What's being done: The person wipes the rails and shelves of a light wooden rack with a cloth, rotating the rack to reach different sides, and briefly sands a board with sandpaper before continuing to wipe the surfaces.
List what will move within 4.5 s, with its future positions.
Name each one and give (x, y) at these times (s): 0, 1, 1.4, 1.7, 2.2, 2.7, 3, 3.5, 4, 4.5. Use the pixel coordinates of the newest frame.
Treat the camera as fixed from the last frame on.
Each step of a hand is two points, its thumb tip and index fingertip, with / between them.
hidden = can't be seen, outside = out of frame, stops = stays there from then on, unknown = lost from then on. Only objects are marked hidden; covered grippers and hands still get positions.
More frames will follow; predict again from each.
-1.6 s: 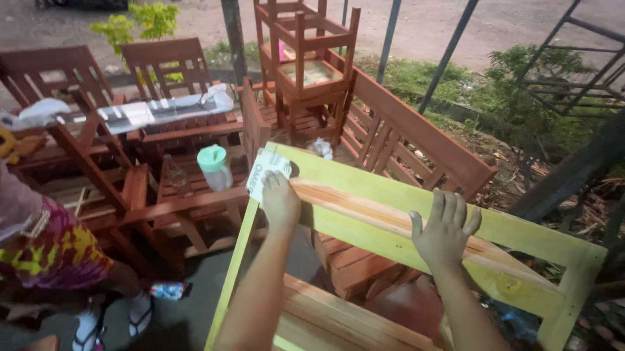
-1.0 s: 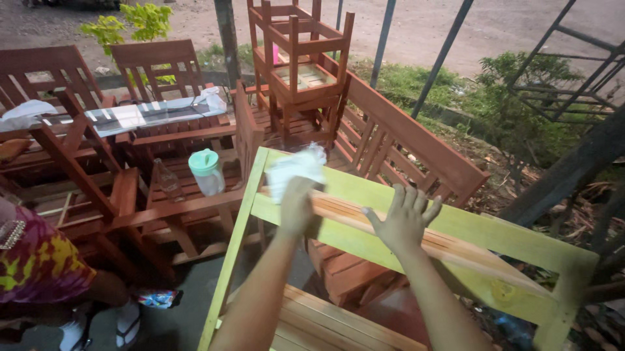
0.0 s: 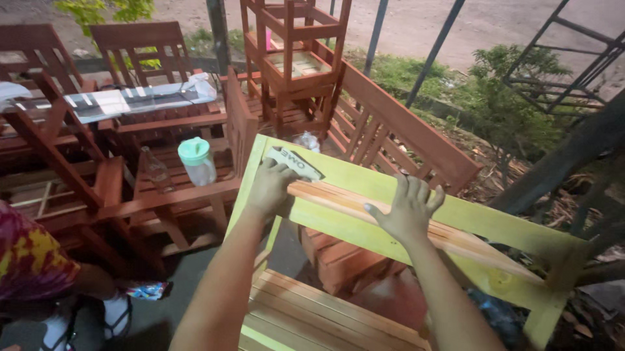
light wooden rack: (386, 252) (386, 255) (388, 255) (393, 259) (392, 262) (393, 264) (386, 262) (390, 264) (384, 270) (381, 278)
white-backed sandpaper sheet: (295, 165) (274, 177) (268, 160) (274, 161) (292, 165) (306, 168) (290, 163) (350, 182) (326, 180) (310, 185)
left hand: (290, 193)/(299, 184) (288, 193)/(277, 163) (275, 191)/(283, 172) (259, 181)/(272, 169) (290, 182)/(301, 169) (305, 188)/(310, 182) (290, 182)/(303, 176) (338, 198)/(344, 195) (319, 202)/(330, 191) (302, 159)/(311, 170)
right hand: (367, 208)/(401, 175) (311, 214)/(309, 194) (344, 210)/(354, 180) (346, 211)/(357, 181) (346, 211)/(357, 181) (348, 211)/(360, 182) (349, 222)/(373, 194) (342, 242)/(361, 219) (403, 217)/(432, 190) (407, 215)/(430, 194)

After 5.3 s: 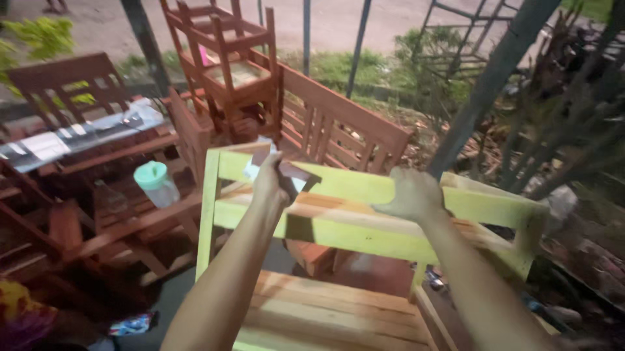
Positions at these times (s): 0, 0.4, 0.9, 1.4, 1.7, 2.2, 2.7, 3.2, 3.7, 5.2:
light wooden rack: (356, 253) (353, 263) (341, 278) (350, 272) (346, 270) (351, 268) (345, 274) (335, 268) (320, 261) (322, 261)
white-backed sandpaper sheet: (280, 173) (274, 176) (244, 198) (154, 212) (228, 197) (356, 192) (363, 191) (262, 190) (448, 182) (433, 184)
left hand: (279, 150)/(284, 151) (274, 151)/(276, 155) (244, 169)/(245, 175) (186, 203)/(133, 205) (217, 224)/(244, 207) (335, 219)/(359, 204) (348, 216)/(373, 204) (257, 207)/(286, 202) (436, 202)/(451, 188) (424, 205)/(444, 195)
right hand: (372, 205)/(395, 184) (371, 203)/(393, 180) (356, 207)/(373, 180) (348, 208)/(363, 172) (348, 212)/(366, 171) (370, 187)/(375, 172) (406, 175)/(394, 172) (451, 199)/(477, 173) (464, 206)/(487, 170) (460, 211)/(469, 178)

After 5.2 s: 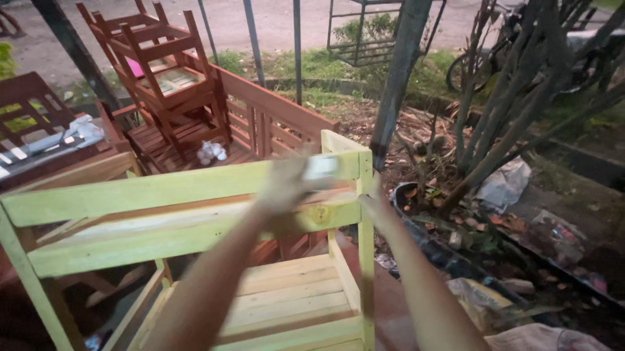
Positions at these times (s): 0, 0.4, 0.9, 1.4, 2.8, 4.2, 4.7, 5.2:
light wooden rack: (220, 258) (218, 255) (210, 274) (213, 274) (234, 262) (231, 273) (236, 267) (239, 264)
white-backed sandpaper sheet: (317, 170) (209, 171) (210, 175) (200, 182) (62, 192) (44, 242) (95, 242) (178, 225)
left hand: (312, 191)/(328, 180) (235, 189)/(241, 170) (243, 193)/(250, 171) (241, 187)/(236, 155) (105, 202)/(91, 171) (92, 248)/(88, 227) (146, 238)/(148, 229) (167, 221)/(175, 213)
right hand: (356, 194)/(363, 160) (350, 194)/(365, 158) (344, 184)/(349, 179) (342, 173)/(347, 178) (373, 162)/(371, 169) (233, 244)/(237, 208) (240, 242)/(237, 211) (244, 237)/(238, 206)

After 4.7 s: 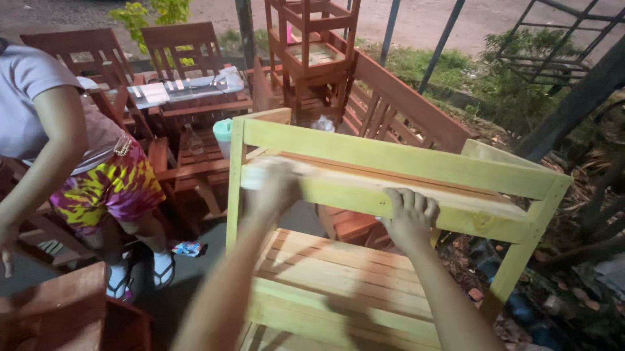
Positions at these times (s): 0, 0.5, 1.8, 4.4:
light wooden rack: (371, 239) (371, 237) (369, 243) (344, 247)
white-backed sandpaper sheet: (266, 175) (336, 184) (277, 173) (350, 191)
left hand: (302, 186)/(304, 178) (330, 178)/(337, 173) (301, 182)/(302, 180) (372, 211)/(388, 197)
right hand: (379, 219)/(389, 190) (381, 215)/(388, 185) (381, 218)/(390, 188) (473, 234)/(499, 204)

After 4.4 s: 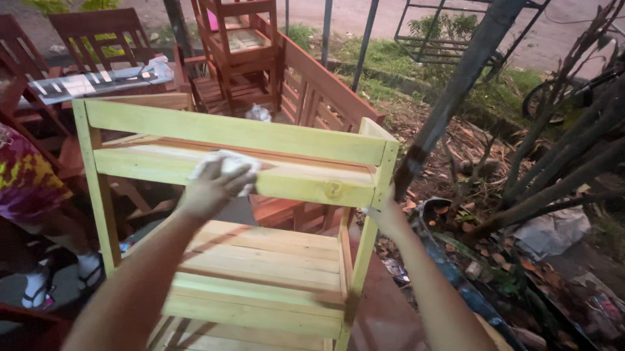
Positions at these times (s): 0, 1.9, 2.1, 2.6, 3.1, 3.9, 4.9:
light wooden rack: (239, 229) (238, 231) (252, 230) (257, 233) (256, 228) (259, 224) (265, 225)
white-backed sandpaper sheet: (228, 171) (189, 167) (145, 163) (139, 159) (225, 173) (124, 178) (193, 190)
left hand: (255, 190)/(270, 174) (217, 179)/(217, 164) (187, 193)/(187, 163) (167, 166)/(178, 156) (227, 193)/(240, 176) (165, 171)/(147, 155) (208, 190)/(197, 169)
right hand: (364, 207)/(385, 176) (368, 212)/(387, 179) (374, 211)/(398, 183) (291, 210)/(302, 173) (300, 207)/(305, 172) (268, 207)/(279, 172) (269, 195)/(270, 171)

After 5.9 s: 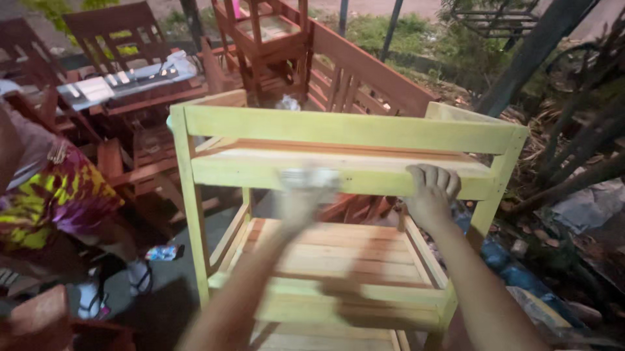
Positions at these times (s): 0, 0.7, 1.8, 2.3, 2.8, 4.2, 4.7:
white-backed sandpaper sheet: (309, 181) (347, 173) (257, 169) (339, 179) (236, 170) (189, 217) (124, 276)
left hand: (321, 197)/(334, 175) (359, 196)/(375, 171) (284, 193)/(291, 173) (336, 204)/(358, 189) (245, 196)/(250, 177) (207, 225)/(200, 210) (143, 277)/(129, 265)
right hand: (406, 195)/(413, 169) (401, 200)/(409, 171) (393, 198)/(408, 168) (400, 201)/(412, 168) (417, 227)/(425, 195) (299, 208)/(299, 173) (241, 239)/(223, 205)

